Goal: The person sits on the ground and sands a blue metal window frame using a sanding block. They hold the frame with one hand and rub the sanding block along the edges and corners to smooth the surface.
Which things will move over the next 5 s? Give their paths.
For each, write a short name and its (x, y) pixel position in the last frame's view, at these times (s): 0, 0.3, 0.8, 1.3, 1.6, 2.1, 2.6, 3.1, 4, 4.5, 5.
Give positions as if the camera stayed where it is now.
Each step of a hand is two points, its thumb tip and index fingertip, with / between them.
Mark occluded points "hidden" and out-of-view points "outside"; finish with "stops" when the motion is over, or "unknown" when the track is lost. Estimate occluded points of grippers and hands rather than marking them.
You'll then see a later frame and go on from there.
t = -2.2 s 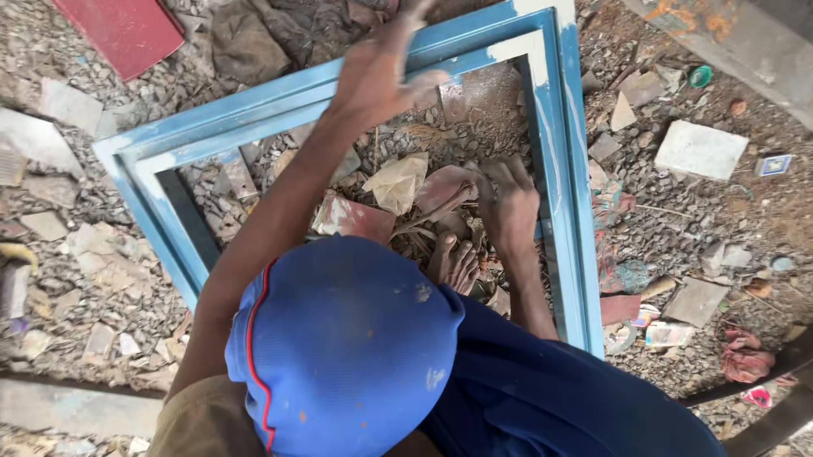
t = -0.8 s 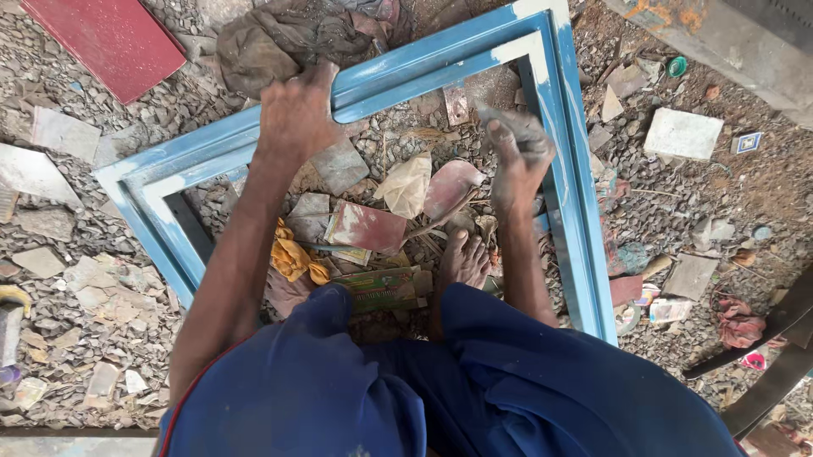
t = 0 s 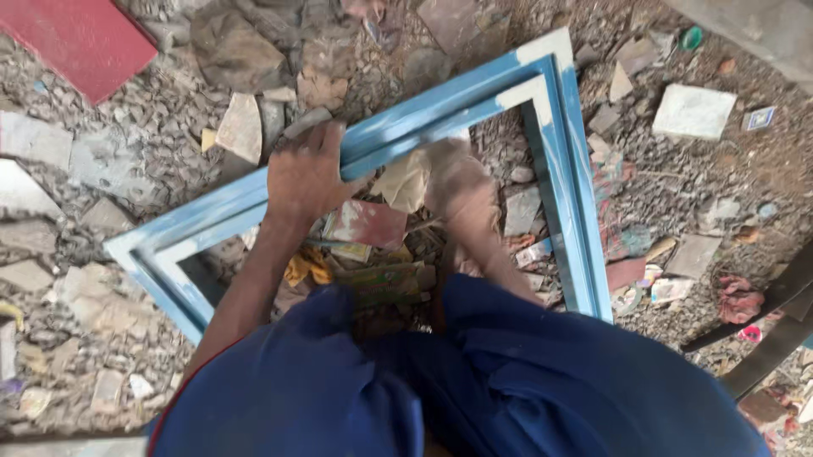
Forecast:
blue metal window frame: (413, 121) (417, 123) (416, 124) (423, 121) (425, 122) (425, 118) stops
folded gray sandpaper: (445, 150) (434, 167) (508, 134) (497, 134) (449, 160) (494, 125) (492, 123) (525, 94) (558, 73) (445, 150) (473, 125)
left hand: (365, 170)/(336, 123) (380, 177)/(345, 126) (385, 183)/(370, 113) (399, 167)/(390, 100) (406, 168)/(393, 101) (393, 164)/(384, 103) (400, 162)/(389, 88) (393, 159)/(392, 56) (399, 167)/(393, 56) (408, 163)/(389, 58) (406, 168)/(390, 65)
right hand: (442, 149)/(438, 138) (442, 165)/(439, 155) (487, 153)/(485, 140) (495, 154)/(493, 132) (466, 166)/(453, 140) (487, 161)/(488, 125) (475, 142)/(474, 125) (545, 96)/(543, 86) (559, 98)/(561, 100) (468, 139)/(466, 136) (464, 135)/(468, 115)

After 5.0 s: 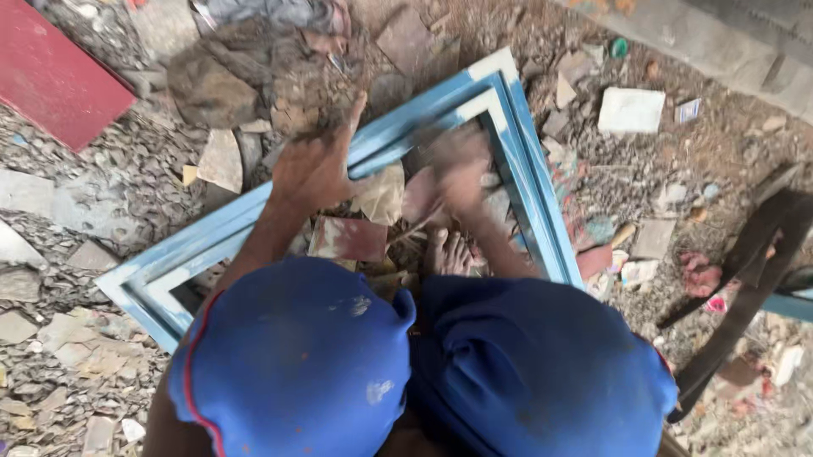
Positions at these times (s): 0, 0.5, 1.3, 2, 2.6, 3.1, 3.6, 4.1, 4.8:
blue metal window frame: (394, 132) (394, 132) (457, 99) (453, 109) (445, 111) (442, 112) (441, 114) (443, 109) (442, 106)
folded gray sandpaper: (438, 140) (505, 102) (526, 196) (514, 164) (486, 121) (489, 126) (513, 161) (496, 119) (492, 109)
left hand: (380, 184)/(354, 92) (377, 177)/(356, 88) (405, 153)/(447, 103) (425, 165)/(450, 75) (420, 162)/(439, 61) (421, 162)/(436, 64) (420, 165)/(436, 69) (424, 159)/(433, 60) (416, 130)/(417, 87)
right hand: (431, 149)/(433, 131) (530, 98)/(510, 97) (518, 196)/(515, 207) (497, 148)/(491, 147) (485, 123)/(485, 121) (479, 132)/(483, 124) (508, 145)/(499, 155) (499, 125)/(493, 133) (497, 152)/(500, 154)

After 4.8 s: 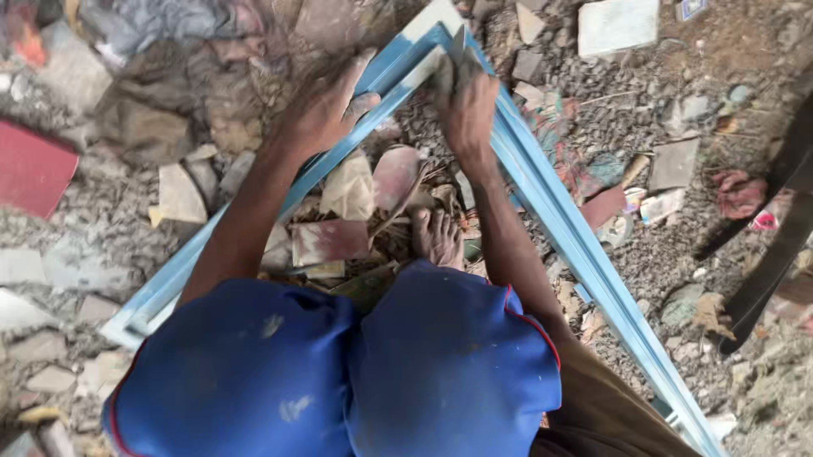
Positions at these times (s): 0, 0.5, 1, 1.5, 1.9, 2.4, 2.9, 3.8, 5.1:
blue metal window frame: (396, 70) (381, 86) (374, 88) (368, 87) (359, 83) (362, 93) (366, 96) (374, 94) (378, 87)
folded gray sandpaper: (455, 57) (480, 144) (525, 199) (536, 206) (527, 180) (462, 105) (485, 124) (491, 127) (485, 95)
left hand: (374, 104)/(365, 55) (362, 108)/(349, 59) (356, 110)/(342, 60) (344, 111)/(330, 64) (343, 111)/(327, 65) (346, 111)/(325, 62) (350, 114)/(330, 67) (352, 110)/(336, 81) (355, 106)/(340, 76)
right hand: (470, 105)/(477, 106) (466, 128)/(467, 106) (523, 178)/(522, 186) (533, 221)/(547, 190) (507, 192)/(532, 159) (467, 110)/(464, 104) (495, 136)/(482, 113) (479, 126)/(475, 99) (469, 72)/(458, 65)

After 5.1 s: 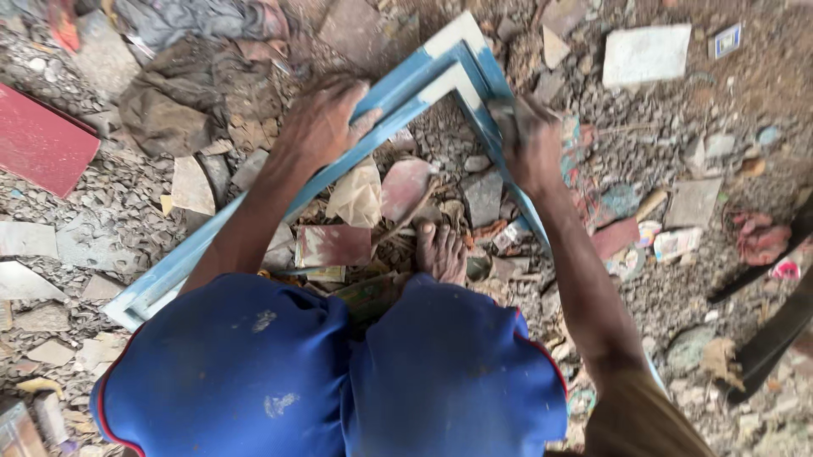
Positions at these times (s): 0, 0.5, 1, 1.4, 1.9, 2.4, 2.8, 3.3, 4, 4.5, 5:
blue metal window frame: (400, 96) (404, 86) (407, 86) (371, 113) (362, 115) (371, 115) (435, 75) stops
folded gray sandpaper: (506, 114) (494, 49) (496, 65) (573, 148) (579, 147) (554, 166) (525, 151) (517, 137) (483, 83) (514, 50) (514, 51)
left hand: (375, 114)/(363, 83) (369, 110)/(368, 78) (381, 110)/(372, 69) (494, 140)/(490, 94) (495, 116)/(478, 83) (482, 161)/(503, 126) (415, 112)/(436, 30) (423, 115)/(435, 30) (411, 121)/(422, 27) (416, 113)/(421, 11) (420, 113)/(426, 12)
right hand: (492, 90)/(481, 82) (476, 57)/(473, 62) (482, 58)/(480, 73) (549, 138)/(544, 143) (569, 140)/(559, 145) (535, 159)/(530, 153) (507, 159)/(506, 146) (513, 149)/(506, 137) (469, 98)/(471, 78) (488, 31)/(494, 33) unknown

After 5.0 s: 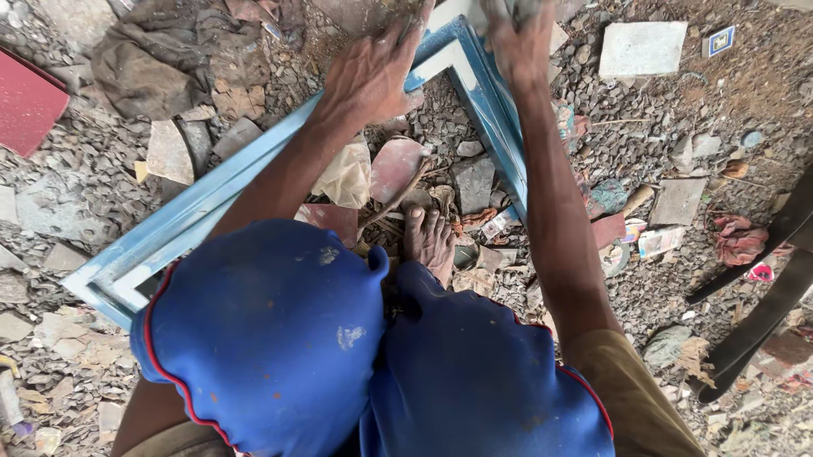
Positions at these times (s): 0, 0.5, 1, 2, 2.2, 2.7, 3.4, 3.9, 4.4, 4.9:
folded gray sandpaper: (514, 33) (513, 35) (505, 18) (514, 38) (500, 3) (521, 79) (508, 29) (505, 55) (493, 48) (491, 35)

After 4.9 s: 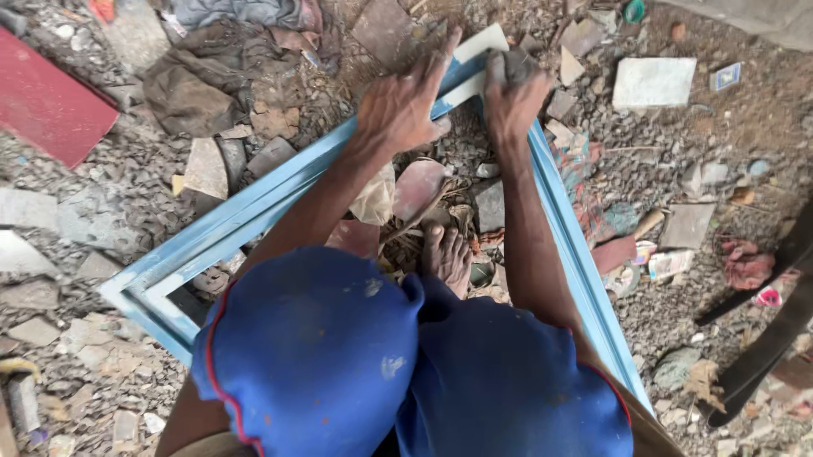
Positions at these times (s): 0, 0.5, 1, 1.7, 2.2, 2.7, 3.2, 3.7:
blue metal window frame: (462, 79) (474, 74) (380, 122) stops
folded gray sandpaper: (513, 67) (541, 109) (522, 155) (535, 207) (508, 208) (519, 208) (513, 195) (575, 170)
left hand: (440, 124)/(446, 27) (463, 102)/(461, 41) (494, 155)/(499, 143) (466, 198)/(466, 185) (496, 204)/(498, 190) (494, 209)/(488, 193) (493, 202)/(491, 186) (456, 121)/(451, 129)
right hand: (495, 33)/(492, 63) (511, 79)/(502, 87) (503, 165)/(494, 168) (531, 207)/(519, 207) (486, 216)/(484, 215) (517, 210)/(514, 209) (503, 202)/(495, 202) (566, 166)/(554, 164)

